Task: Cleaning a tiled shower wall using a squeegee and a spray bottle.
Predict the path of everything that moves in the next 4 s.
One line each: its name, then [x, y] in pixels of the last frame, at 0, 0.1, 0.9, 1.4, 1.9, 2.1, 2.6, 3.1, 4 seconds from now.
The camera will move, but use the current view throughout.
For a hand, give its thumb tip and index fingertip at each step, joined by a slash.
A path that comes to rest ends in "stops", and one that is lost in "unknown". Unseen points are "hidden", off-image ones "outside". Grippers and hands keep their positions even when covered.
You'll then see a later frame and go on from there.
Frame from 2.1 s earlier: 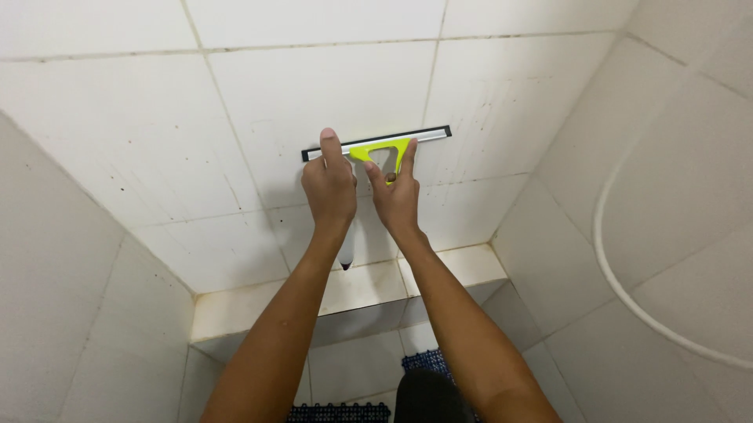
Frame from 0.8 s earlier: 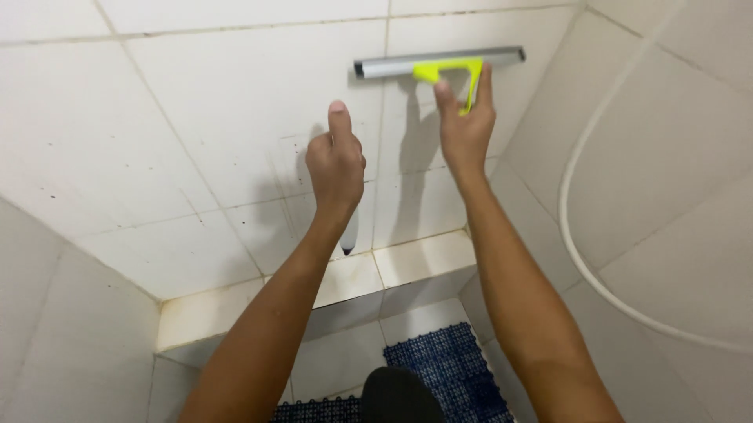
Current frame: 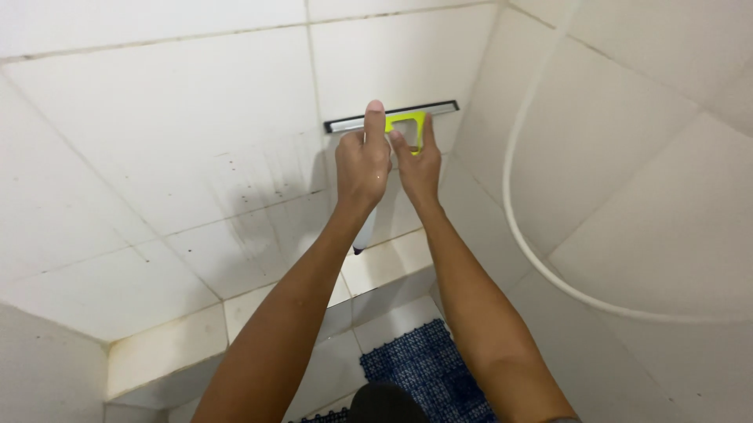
neon yellow squeegee: [399, 118] [405, 123] [419, 144] [388, 145] [322, 143] [289, 142] [59, 55] [117, 145] [148, 74]
white spray bottle: [366, 229] [378, 226] [327, 252] [296, 268] [191, 306] [139, 325] [110, 341] [103, 361] [137, 345]
left hand: [378, 104]/[384, 166] [390, 98]/[396, 162] [409, 107]/[402, 161] [280, 154]/[296, 202] [113, 206]/[156, 257] [21, 225]/[86, 273] outside/[55, 290] outside/[47, 315] [15, 253]/[100, 298]
right hand: [396, 134]/[433, 115] [399, 141]/[430, 122] [417, 167]/[443, 139] [389, 166]/[424, 135] [315, 163]/[362, 132] [281, 163]/[333, 132] [25, 82]/[147, 49] [93, 176]/[177, 135] [126, 102]/[218, 68]

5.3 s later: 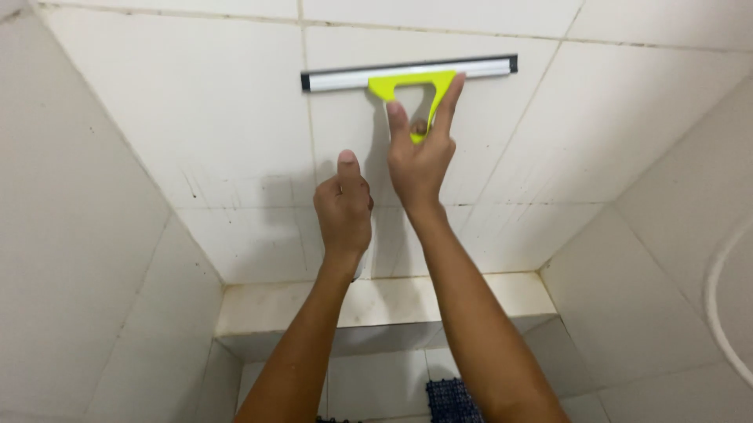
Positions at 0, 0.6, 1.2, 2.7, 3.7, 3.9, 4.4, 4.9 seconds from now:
neon yellow squeegee: [412, 78] [394, 179] [469, 105] [479, 187] [516, 158] [498, 181] [535, 103] [563, 112]
white spray bottle: [358, 268] [367, 281] [396, 268] [410, 261] [416, 267] [412, 271] [412, 274] [399, 273]
left hand: [345, 155]/[355, 208] [359, 170]/[375, 219] [378, 159]/[395, 213] [424, 148]/[413, 200] [418, 157]/[422, 213] [415, 159]/[420, 215] [416, 165]/[415, 221] [393, 169]/[399, 220]
right hand: [393, 105]/[468, 76] [383, 204]/[437, 181] [455, 129]/[520, 104] [474, 202]/[520, 186] [509, 177]/[558, 158] [493, 195]/[533, 179] [530, 127]/[589, 103] [559, 133]/[608, 112]

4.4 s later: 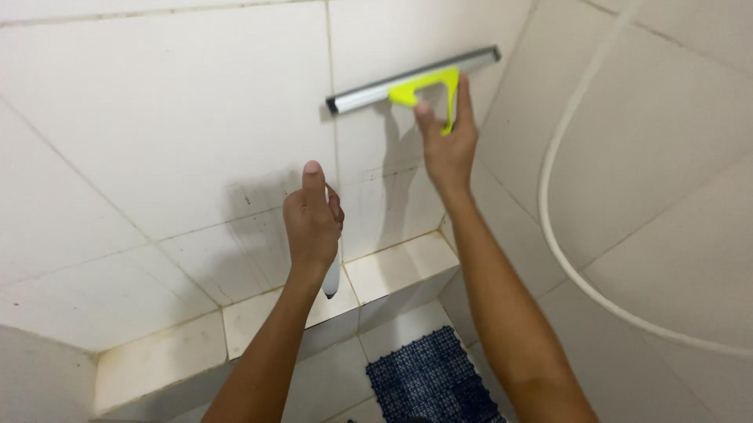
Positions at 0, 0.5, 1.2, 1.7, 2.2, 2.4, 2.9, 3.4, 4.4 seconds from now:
neon yellow squeegee: [419, 83] [447, 88] [417, 127] [404, 148] [400, 181] [386, 201] [383, 212] [360, 193] [125, 103]
white spray bottle: [332, 273] [320, 274] [316, 280] [315, 286] [316, 285] [312, 293] [300, 311] [249, 327] [170, 385]
left hand: [311, 163]/[326, 219] [291, 171]/[311, 220] [294, 173]/[311, 225] [287, 177]/[302, 229] [284, 188]/[307, 234] [285, 199]/[301, 248] [272, 209]/[289, 256] [199, 234]/[228, 277] [46, 307]/[116, 334]
right hand: [418, 107]/[466, 76] [447, 109]/[485, 82] [416, 145]/[454, 122] [399, 165]/[436, 140] [396, 200]/[429, 180] [386, 221]/[418, 198] [381, 234]/[418, 203] [357, 217]/[399, 183] [90, 131]/[187, 89]

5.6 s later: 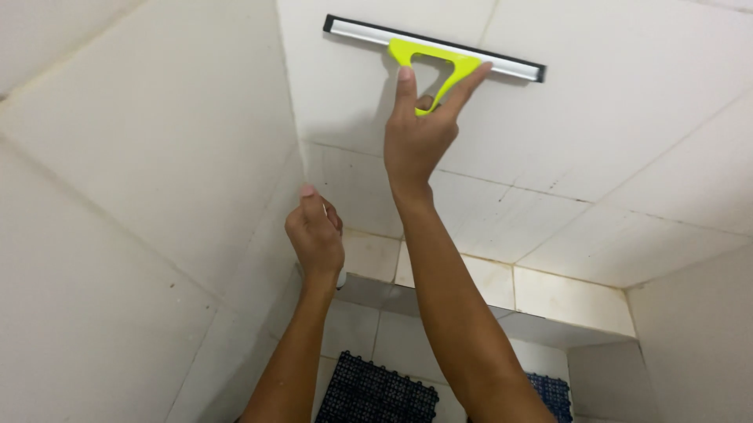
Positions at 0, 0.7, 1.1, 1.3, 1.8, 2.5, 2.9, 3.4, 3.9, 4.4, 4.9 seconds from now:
neon yellow squeegee: [434, 52] [411, 165] [468, 85] [462, 115] [464, 171] [495, 160] [474, 193] [490, 106] [446, 182] [516, 186] [510, 206]
white spray bottle: [341, 275] [356, 282] [362, 287] [363, 289] [378, 282] [397, 291] [395, 294] [381, 284] [367, 287] [393, 290] [414, 297]
left hand: [305, 188]/[329, 227] [336, 187]/[350, 229] [349, 185]/[358, 233] [348, 189]/[356, 236] [360, 190]/[376, 236] [392, 193]/[397, 242] [390, 196]/[396, 241] [370, 186]/[378, 233] [352, 192]/[364, 238] [385, 196]/[393, 243] [418, 201]/[418, 249]
right hand: [409, 76]/[490, 69] [392, 179]/[448, 170] [445, 107]/[525, 96] [437, 136]/[512, 127] [445, 185]/[506, 180] [476, 179]/[539, 171] [460, 210]/[513, 202] [472, 124]/[546, 112] [429, 199]/[482, 192] [499, 204]/[562, 197] [496, 221]/[551, 212]

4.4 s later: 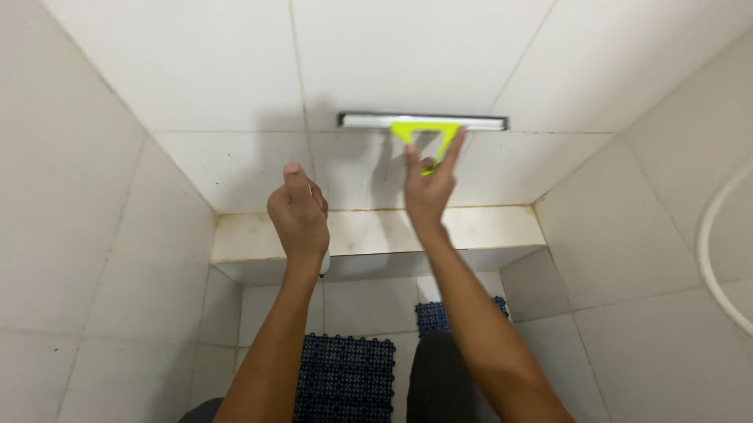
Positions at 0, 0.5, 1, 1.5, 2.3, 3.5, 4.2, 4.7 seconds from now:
neon yellow squeegee: [424, 126] [423, 147] [459, 139] [512, 99] [512, 121] outside outside outside
white spray bottle: [325, 261] [348, 262] [355, 262] [361, 258] [371, 253] outside outside outside
left hand: [290, 165]/[313, 213] [327, 162]/[340, 212] [338, 163]/[350, 214] [361, 161]/[368, 209] [352, 162]/[371, 215] outside outside outside
right hand: [411, 147]/[467, 128] [413, 165]/[461, 145] [450, 159]/[496, 141] [502, 116]/[552, 93] [499, 137]/[523, 121] outside outside outside

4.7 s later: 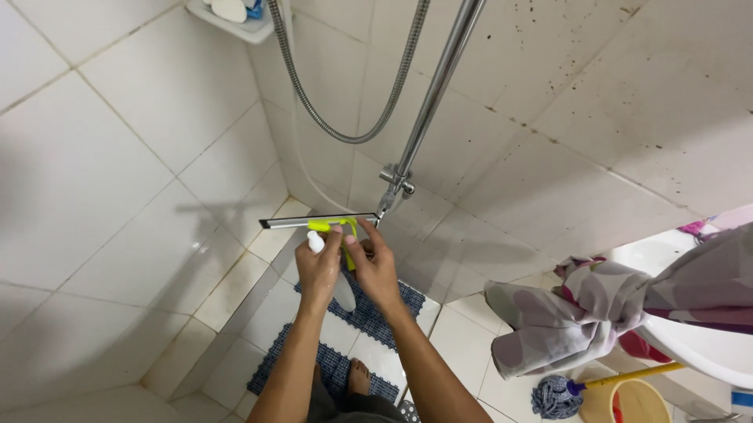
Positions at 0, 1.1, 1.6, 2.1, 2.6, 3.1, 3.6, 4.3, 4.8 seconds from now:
neon yellow squeegee: [327, 223] [305, 237] [312, 235] [313, 231] [313, 230] [316, 234] [327, 234] [414, 223] [485, 187]
white spray bottle: [338, 281] [302, 286] [310, 287] [310, 283] [310, 279] [309, 286] [308, 289] [361, 291] [448, 231]
left hand: [337, 229]/[341, 239] [310, 234]/[315, 245] [318, 235]/[324, 245] [319, 231]/[324, 244] [321, 231]/[326, 243] [323, 237]/[324, 252] [334, 242]/[338, 252] [383, 234]/[382, 249] [440, 160]/[454, 195]
right hand: [350, 238]/[358, 218] [355, 245]/[349, 245] [343, 249]/[335, 255] [363, 244]/[359, 246] [369, 242]/[362, 245] [339, 240]/[340, 234] [327, 263]/[330, 249] [416, 257]/[419, 258] [491, 220]/[491, 222]

